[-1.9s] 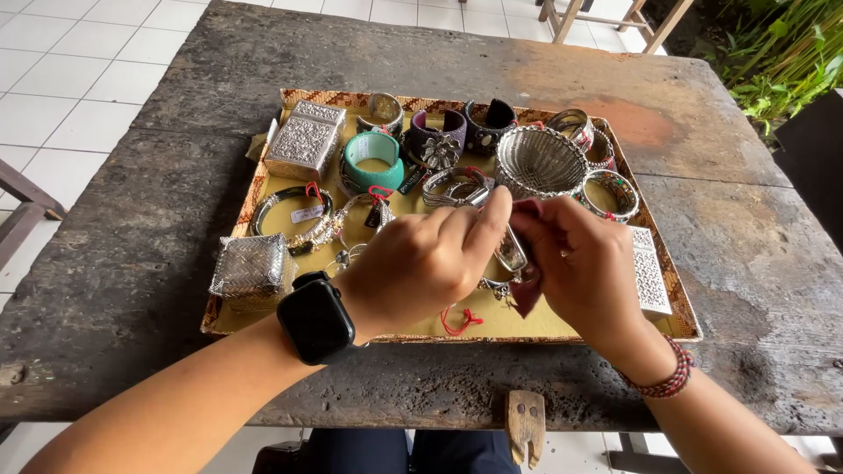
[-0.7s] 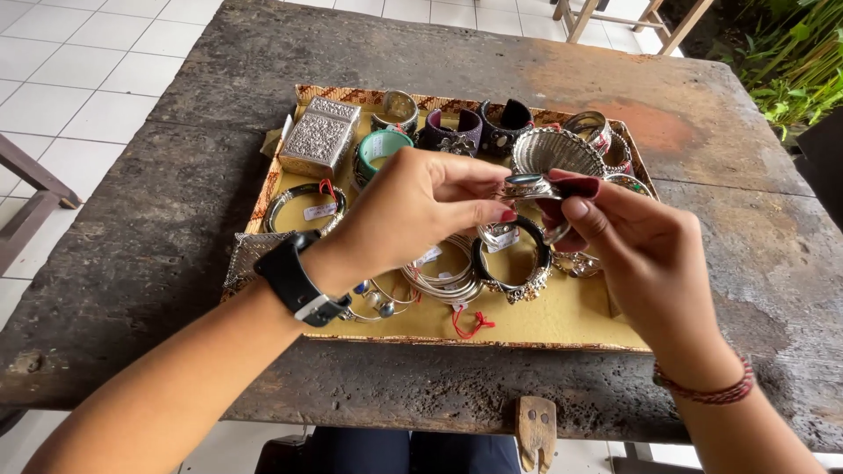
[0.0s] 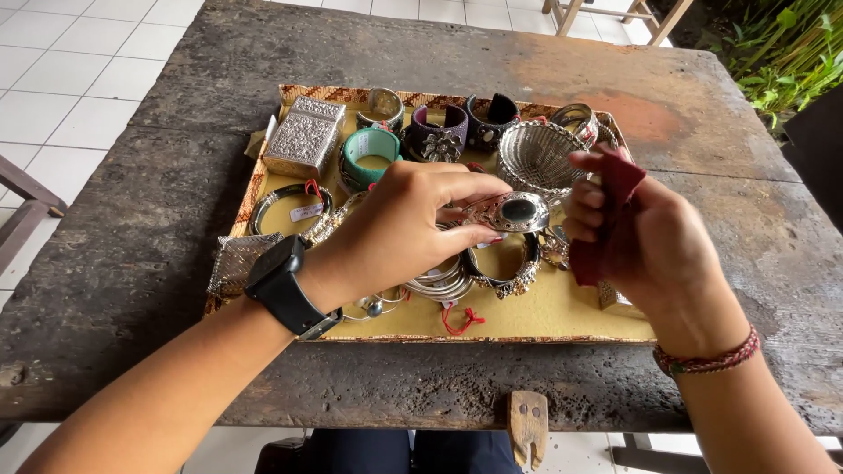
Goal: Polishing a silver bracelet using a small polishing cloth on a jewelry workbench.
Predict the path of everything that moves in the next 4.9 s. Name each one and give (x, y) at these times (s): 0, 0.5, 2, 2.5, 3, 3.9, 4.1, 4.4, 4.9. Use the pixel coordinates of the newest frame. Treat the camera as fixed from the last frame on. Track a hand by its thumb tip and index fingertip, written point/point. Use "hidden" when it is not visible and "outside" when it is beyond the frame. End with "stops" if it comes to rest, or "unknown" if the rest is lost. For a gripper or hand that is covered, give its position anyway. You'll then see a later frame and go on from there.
silver cuff bracelet with dark oval stone: (507, 212) (505, 225) (516, 272) (509, 279) (521, 256) (501, 258) (520, 255) (516, 246) (520, 236)
maroon polishing cloth: (603, 215) (583, 200) (541, 260) (545, 268) (590, 251) (534, 252) (561, 239) (557, 230) (563, 215)
left hand: (495, 241)/(510, 192) (494, 252)/(505, 207) (503, 303)/(520, 279) (497, 308)/(515, 273) (497, 288)/(524, 259) (510, 294)/(485, 269) (514, 296)/(507, 270) (520, 286)/(483, 264) (503, 266)/(512, 248)
right hand: (603, 179)/(574, 164) (595, 176)/(599, 174) (538, 263)/(531, 267) (537, 277)/(520, 270) (576, 247)/(543, 231) (519, 256)/(513, 239) (547, 223)/(521, 216) (545, 218)/(528, 188) (558, 204)/(535, 220)

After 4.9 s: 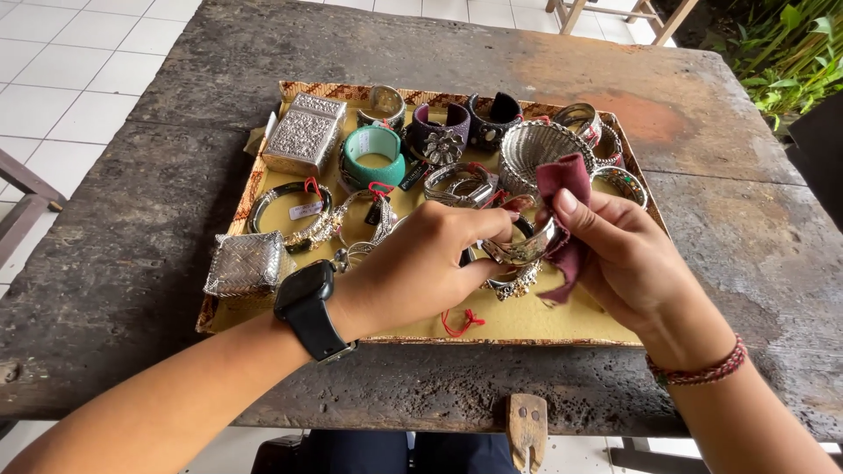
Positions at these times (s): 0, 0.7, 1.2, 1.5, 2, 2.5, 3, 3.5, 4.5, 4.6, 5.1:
silver cuff bracelet with dark oval stone: (522, 238) (526, 235) (521, 242) (506, 243) (509, 233) (480, 249) (482, 252) (490, 254) (508, 259) (505, 259) (495, 257)
maroon polishing cloth: (565, 217) (572, 209) (560, 203) (541, 223) (586, 241) (525, 237) (525, 240) (531, 261) (553, 239) (551, 233) (543, 248)
left hand: (503, 268)/(513, 251) (520, 282)/(499, 259) (528, 284)/(505, 267) (519, 279)/(502, 260) (509, 274)/(513, 229) (516, 270)/(459, 272) (520, 274)/(499, 275) (509, 267)/(520, 265) (520, 277)/(516, 282) (508, 276)/(531, 268) (512, 276)/(525, 280)
right hand: (560, 206)/(536, 223) (560, 204)/(534, 197) (550, 212)/(523, 193) (525, 245)/(523, 195) (589, 200)/(562, 198) (519, 243)/(515, 187) (530, 236)/(509, 216) (537, 244)/(517, 233) (566, 205)/(542, 207) (556, 225)/(538, 216) (557, 218)/(538, 219)

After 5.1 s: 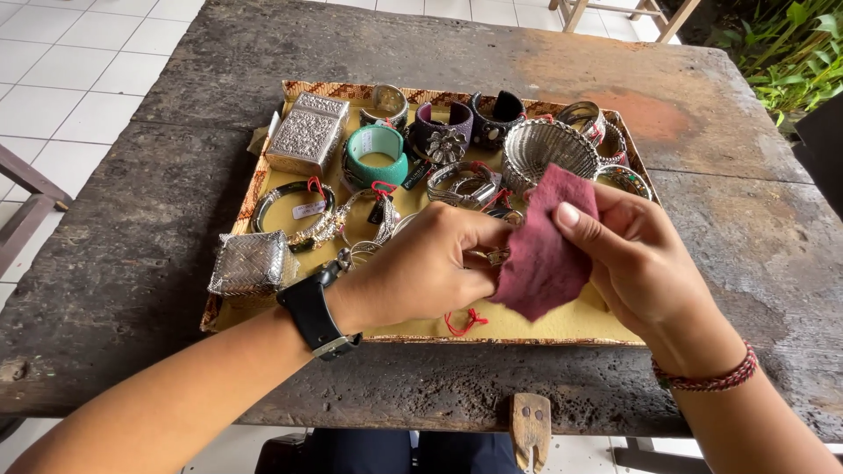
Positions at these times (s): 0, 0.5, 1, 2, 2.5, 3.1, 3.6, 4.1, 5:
silver cuff bracelet with dark oval stone: (498, 255) (498, 254) (501, 253) (508, 253) (483, 252) (521, 213) (526, 212) (526, 207) (527, 199)
maroon polishing cloth: (547, 246) (551, 236) (535, 245) (557, 236) (525, 257) (543, 242) (525, 256) (530, 249) (537, 247)
left hand: (515, 275)/(528, 278) (513, 274)/(513, 277) (509, 261)/(499, 271) (511, 282)/(526, 277) (488, 264)/(457, 268) (523, 267)/(546, 262) (515, 245)/(528, 268) (527, 273)/(534, 276) (516, 250)/(544, 240)
right hand: (561, 216)/(541, 217) (559, 220)/(546, 218) (534, 254)/(541, 197) (570, 204)/(546, 211) (528, 262)/(517, 201) (552, 220)/(536, 163) (524, 252)/(525, 168) (533, 231)/(522, 183) (551, 235)/(538, 152)

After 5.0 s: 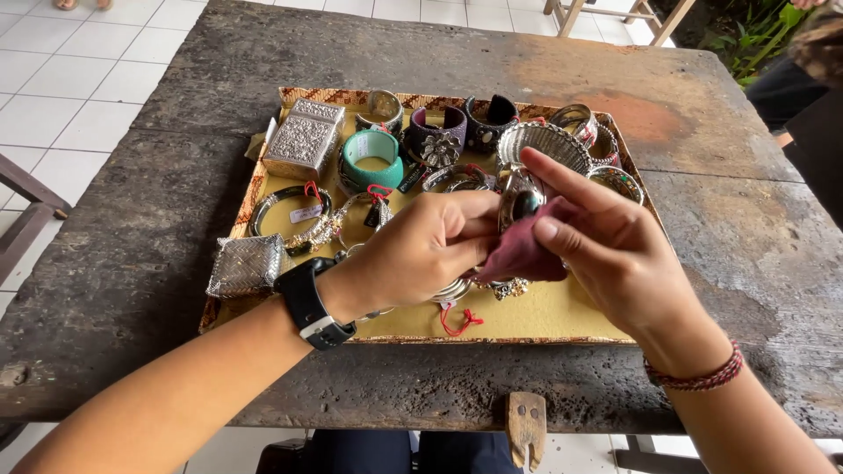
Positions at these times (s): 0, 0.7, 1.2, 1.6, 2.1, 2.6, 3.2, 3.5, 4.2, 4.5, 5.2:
silver cuff bracelet with dark oval stone: (519, 200) (496, 209) (491, 200) (496, 204) (488, 202) (490, 195) (496, 198) (483, 191) (485, 193) (491, 201) (500, 197)
maroon polishing cloth: (529, 248) (505, 254) (497, 251) (494, 259) (498, 249) (497, 243) (492, 266) (501, 237) (494, 255) (519, 261) (503, 266)
left hand: (509, 251)/(536, 240) (503, 205)/(500, 253) (492, 190)/(519, 206) (493, 199)/(530, 231) (481, 178)/(497, 193) (493, 195)/(506, 210) (497, 205)/(506, 212) (489, 186)/(508, 198) (487, 190)/(501, 192) (501, 211)/(513, 217) (503, 206)/(513, 221)
right hand: (542, 236)/(529, 155) (505, 253)/(503, 168) (498, 253)/(510, 210) (509, 252)/(523, 218) (517, 237)/(506, 202) (514, 230)/(516, 206) (513, 235)/(517, 212) (522, 225)/(518, 193) (520, 235)/(515, 192) (522, 221)/(525, 219) (516, 244)/(540, 253)

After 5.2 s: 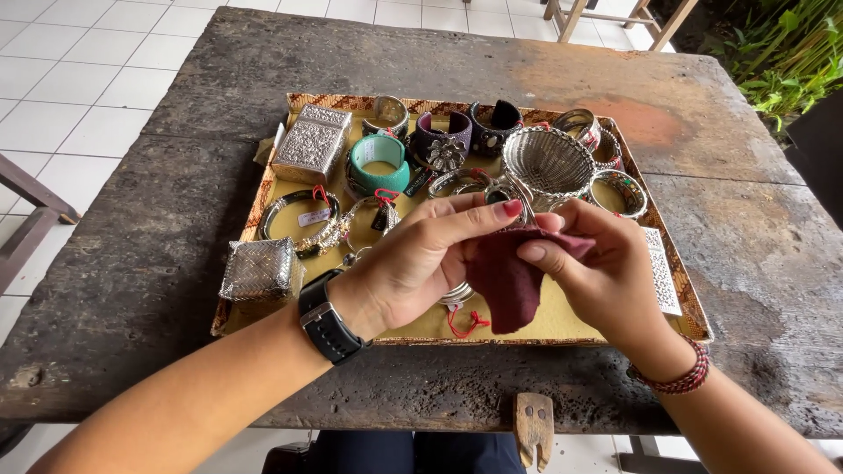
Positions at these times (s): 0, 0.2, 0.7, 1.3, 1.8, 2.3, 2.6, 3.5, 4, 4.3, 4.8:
silver cuff bracelet with dark oval stone: (510, 203) (509, 200) (510, 206) (506, 206) (538, 218) (546, 209) (539, 202) (539, 212) (539, 207) (527, 229) (495, 228)
maroon polishing cloth: (511, 271) (513, 262) (518, 273) (508, 290) (493, 296) (488, 281) (485, 275) (540, 267) (598, 196) (610, 187) (525, 221)
left hand: (513, 212)/(522, 227) (499, 195)/(528, 197) (502, 207)/(515, 216) (490, 206)/(499, 178) (514, 258)/(534, 187) (518, 228)/(540, 186) (515, 225)/(532, 180) (519, 244)/(539, 192) (521, 230)/(537, 177) (520, 243)/(533, 210) (519, 249)/(533, 209)
right hand: (524, 250)/(547, 258) (534, 239)/(544, 258) (516, 254)/(527, 266) (526, 254)/(502, 248) (498, 272)/(523, 278) (507, 252)/(532, 271) (508, 245)/(521, 244) (558, 215)/(552, 232) (627, 161)/(598, 167) (635, 156)/(621, 177) (567, 198)/(542, 212)

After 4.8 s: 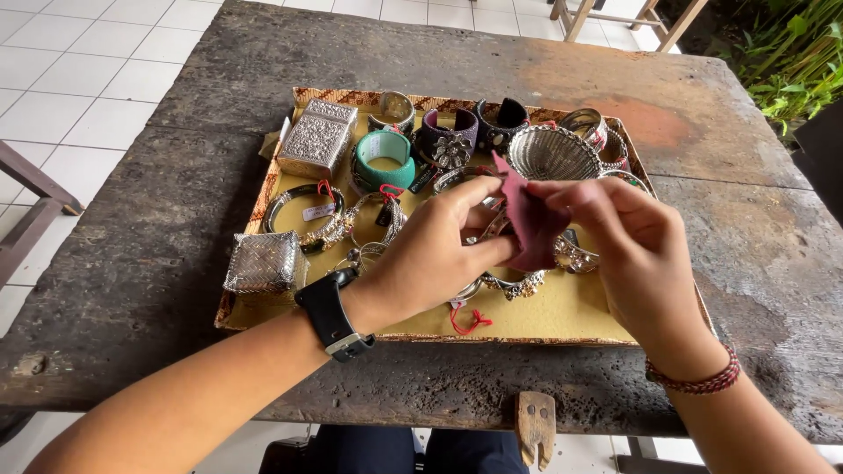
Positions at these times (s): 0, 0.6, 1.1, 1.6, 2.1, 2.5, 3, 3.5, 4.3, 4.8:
silver cuff bracelet with dark oval stone: (501, 224) (505, 240) (500, 241) (521, 247) (527, 258) (499, 241) (524, 262) (502, 263) (515, 259) (505, 253)
maroon polishing cloth: (531, 217) (549, 215) (545, 218) (563, 204) (562, 210) (532, 227) (559, 223) (545, 232) (551, 227) (538, 243)
left hand: (524, 245)/(539, 205) (535, 270)/(529, 268) (533, 263)/(554, 242) (530, 282)/(550, 251) (520, 276)/(543, 266) (482, 263)/(468, 279) (537, 302)/(563, 274) (533, 297)/(517, 292) (537, 298)/(537, 292) (517, 279)/(511, 299)
right hand: (574, 195)/(548, 209) (553, 220)/(549, 198) (551, 227)/(537, 191) (564, 208)/(541, 192) (562, 210)/(557, 215) (533, 251)/(545, 216) (567, 235)/(551, 222) (548, 227)/(546, 233) (560, 235)/(543, 227) (548, 255)/(533, 208)

